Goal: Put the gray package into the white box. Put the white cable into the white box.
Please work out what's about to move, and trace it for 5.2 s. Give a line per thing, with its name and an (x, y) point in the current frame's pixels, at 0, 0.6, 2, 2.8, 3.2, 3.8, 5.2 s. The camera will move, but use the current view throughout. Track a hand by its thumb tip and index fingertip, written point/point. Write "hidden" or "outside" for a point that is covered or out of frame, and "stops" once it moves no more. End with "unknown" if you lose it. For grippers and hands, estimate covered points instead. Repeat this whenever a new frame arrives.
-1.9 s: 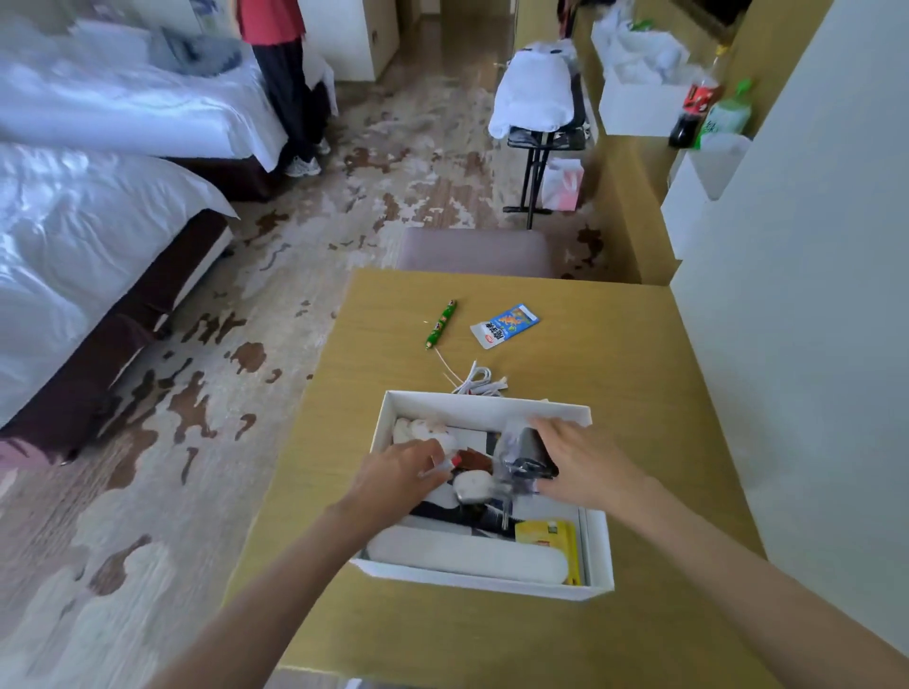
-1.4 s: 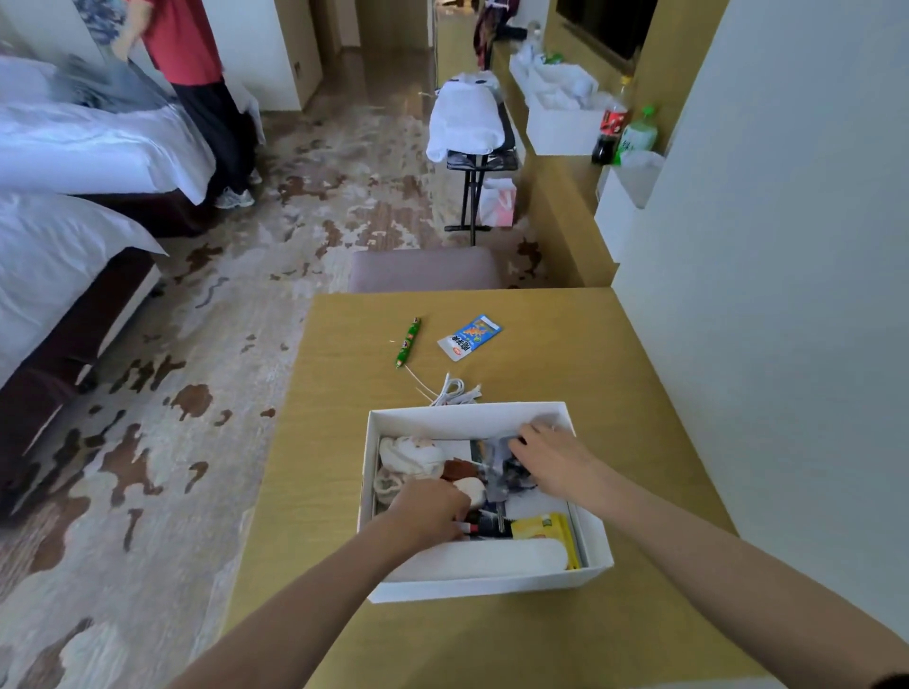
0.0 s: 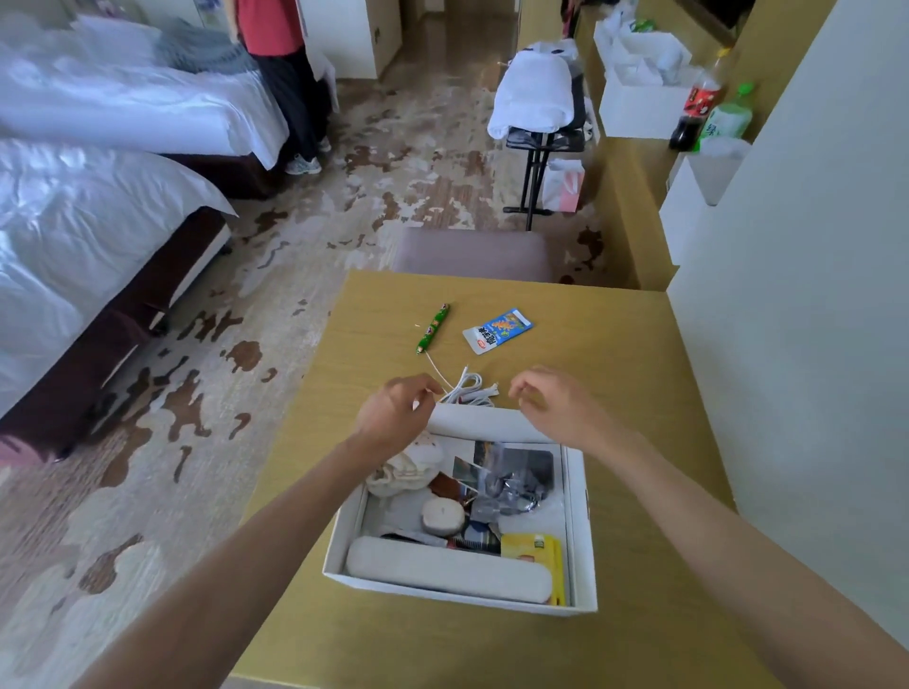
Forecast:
folded white cable: (463, 385) (447, 391) (564, 358) (460, 450) (443, 442) (452, 444) (452, 444)
large coiled white cable: (481, 396) (481, 396) (489, 380) (371, 417) (366, 429) (408, 436) (456, 422)
left hand: (425, 393)/(440, 394) (401, 383)/(410, 389) (485, 386)/(483, 376) (365, 415)/(367, 420) (358, 420)/(362, 426) (403, 427)/(401, 436) (476, 432)/(470, 434)
right hand: (525, 401)/(513, 404) (472, 382)/(451, 386) (564, 359)/(567, 354) (478, 465)/(474, 455) (479, 467)/(466, 450) (446, 436)/(440, 452) (475, 439)/(472, 433)

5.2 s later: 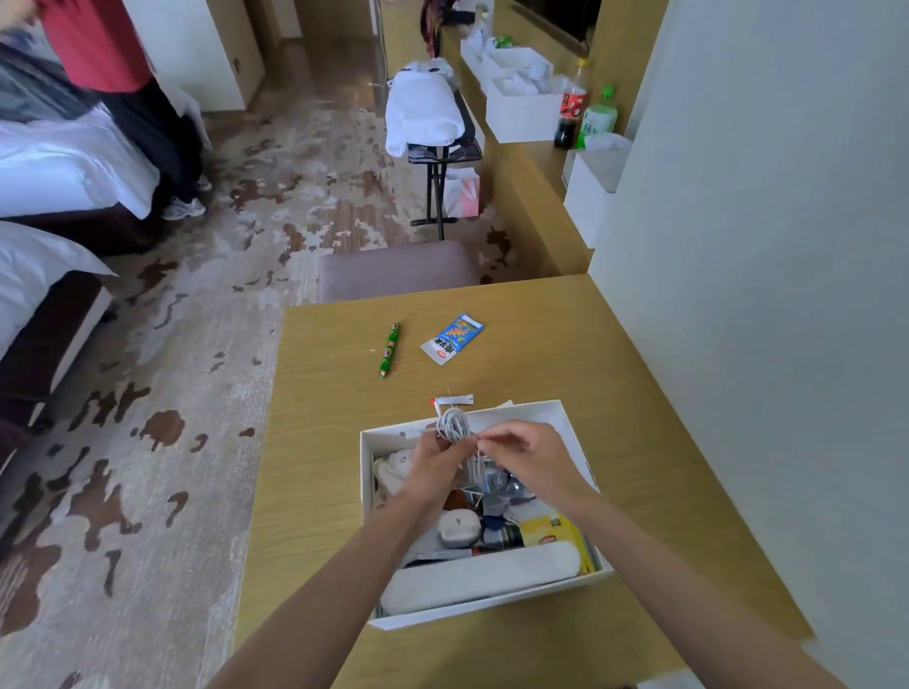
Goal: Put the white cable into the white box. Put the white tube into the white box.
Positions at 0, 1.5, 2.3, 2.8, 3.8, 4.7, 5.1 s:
large coiled white cable: (456, 433) (473, 460) stops
small white and red tube with orange cap: (453, 401) (453, 401) (453, 401) (456, 399) (436, 458) (412, 542) (412, 542)
white tube with black cap: hidden hidden hidden (480, 417) (508, 417) (463, 545) (458, 547)
left hand: (478, 438)/(473, 442) (460, 487)/(449, 460) (400, 405)/(411, 405) (439, 392)/(443, 386) (440, 471)/(426, 465) (383, 486)/(390, 483) (402, 404)/(410, 402)
right hand: (482, 444)/(477, 439) (484, 464)/(483, 465) (496, 383)/(485, 378) (499, 417)/(489, 410) (519, 437)/(524, 427) (479, 539)/(472, 532) (496, 450)/(500, 460)

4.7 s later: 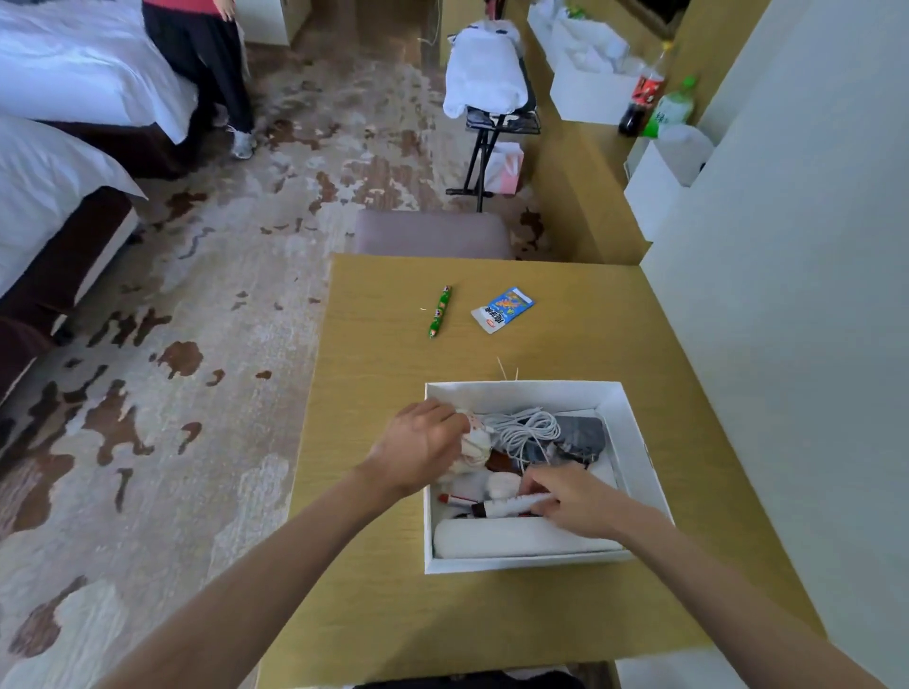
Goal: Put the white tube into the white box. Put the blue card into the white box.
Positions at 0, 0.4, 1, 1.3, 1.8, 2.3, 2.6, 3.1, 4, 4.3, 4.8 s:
small white cable bundle with tie: hidden hidden hidden (509, 404) (563, 333) (585, 323) (556, 335) (537, 462) (520, 454) stops
blue printed card packet: (503, 308) (503, 308) (503, 308) (503, 308) (508, 306) (516, 331) (502, 319) (470, 386) (511, 440) (540, 495) (534, 510)
left hand: (451, 437)/(457, 435) (476, 362)/(482, 362) (478, 386)/(478, 383) (485, 374)/(486, 372) (505, 316)/(484, 297) (498, 324)/(492, 326) (477, 318)/(470, 322) (438, 389)/(430, 399) (470, 442)/(457, 448) (498, 474)/(491, 473) (468, 472)/(476, 469)
right hand: (531, 503)/(523, 495) (567, 419)/(568, 430) (532, 386)/(526, 384) (525, 409)/(522, 400) (565, 351)/(572, 352) (584, 340)/(588, 344) (556, 359)/(561, 365) (552, 475)/(565, 473) (562, 436)/(560, 438) (563, 469)/(555, 445) (562, 475)/(554, 476)

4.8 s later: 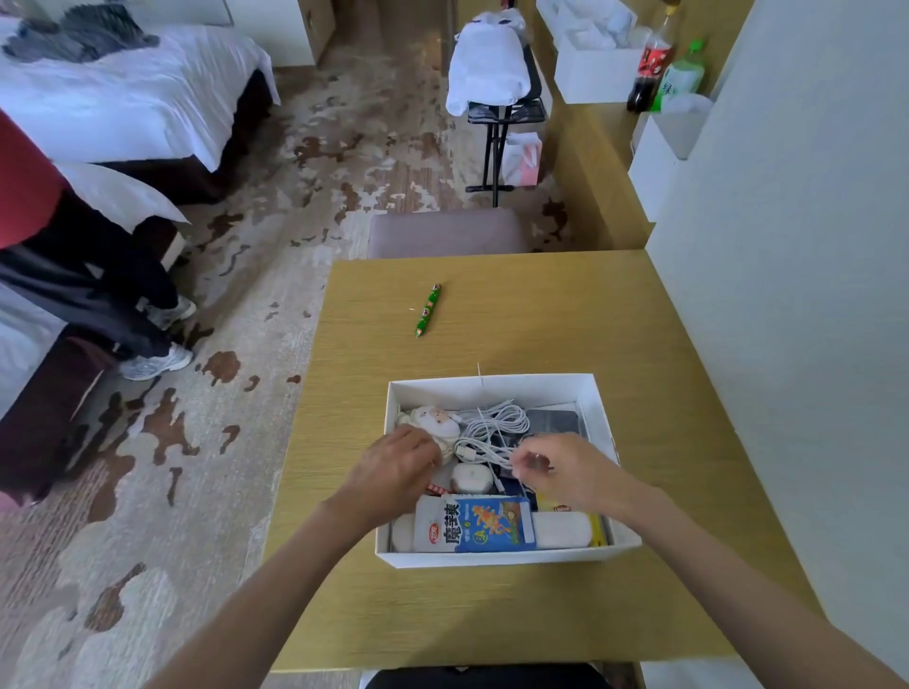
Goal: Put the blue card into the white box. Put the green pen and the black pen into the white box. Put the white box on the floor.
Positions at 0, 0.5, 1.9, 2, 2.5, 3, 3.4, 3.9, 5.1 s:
green pen: (428, 310) (428, 310) (434, 330) (442, 365) (476, 483) hidden hidden hidden hidden
thin black pen: hidden hidden (510, 331) (505, 346) (497, 428) (485, 474) (476, 482) (493, 499) (431, 503)
left hand: (425, 468)/(431, 465) (411, 356)/(423, 358) (408, 353)/(410, 342) (405, 384)/(412, 370) (434, 470)/(456, 452) (398, 472)/(411, 474) (405, 480)/(417, 482) (432, 501)/(441, 487) (388, 481)/(389, 455)
right hand: (518, 470)/(511, 471) (519, 343)/(510, 340) (524, 338)/(520, 340) (525, 359)/(521, 364) (531, 457)/(531, 464) (509, 474)/(508, 474) (484, 482)/(486, 481) (496, 503)/(499, 491) (604, 473)/(607, 481)

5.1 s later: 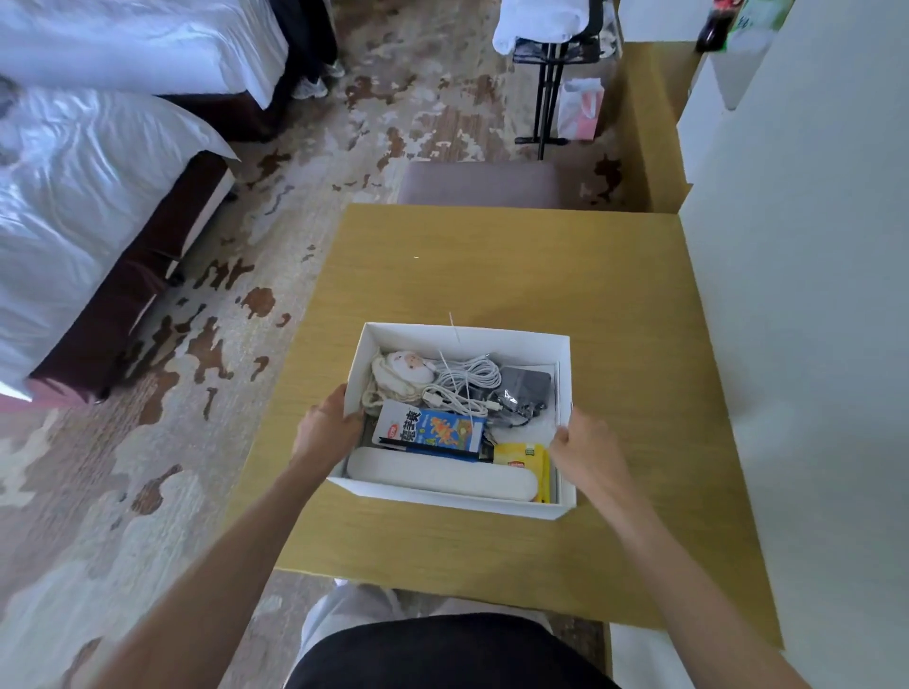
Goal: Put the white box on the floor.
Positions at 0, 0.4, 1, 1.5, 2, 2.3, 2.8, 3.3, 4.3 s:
white box: (459, 419) (407, 416) (117, 410) outside outside outside outside outside outside
left hand: (351, 416)/(357, 393) (299, 425)/(303, 405) (20, 460)/(26, 448) outside outside outside outside outside outside
right hand: (563, 437)/(561, 444) (518, 420)/(513, 428) (228, 378)/(219, 385) outside outside outside outside outside outside

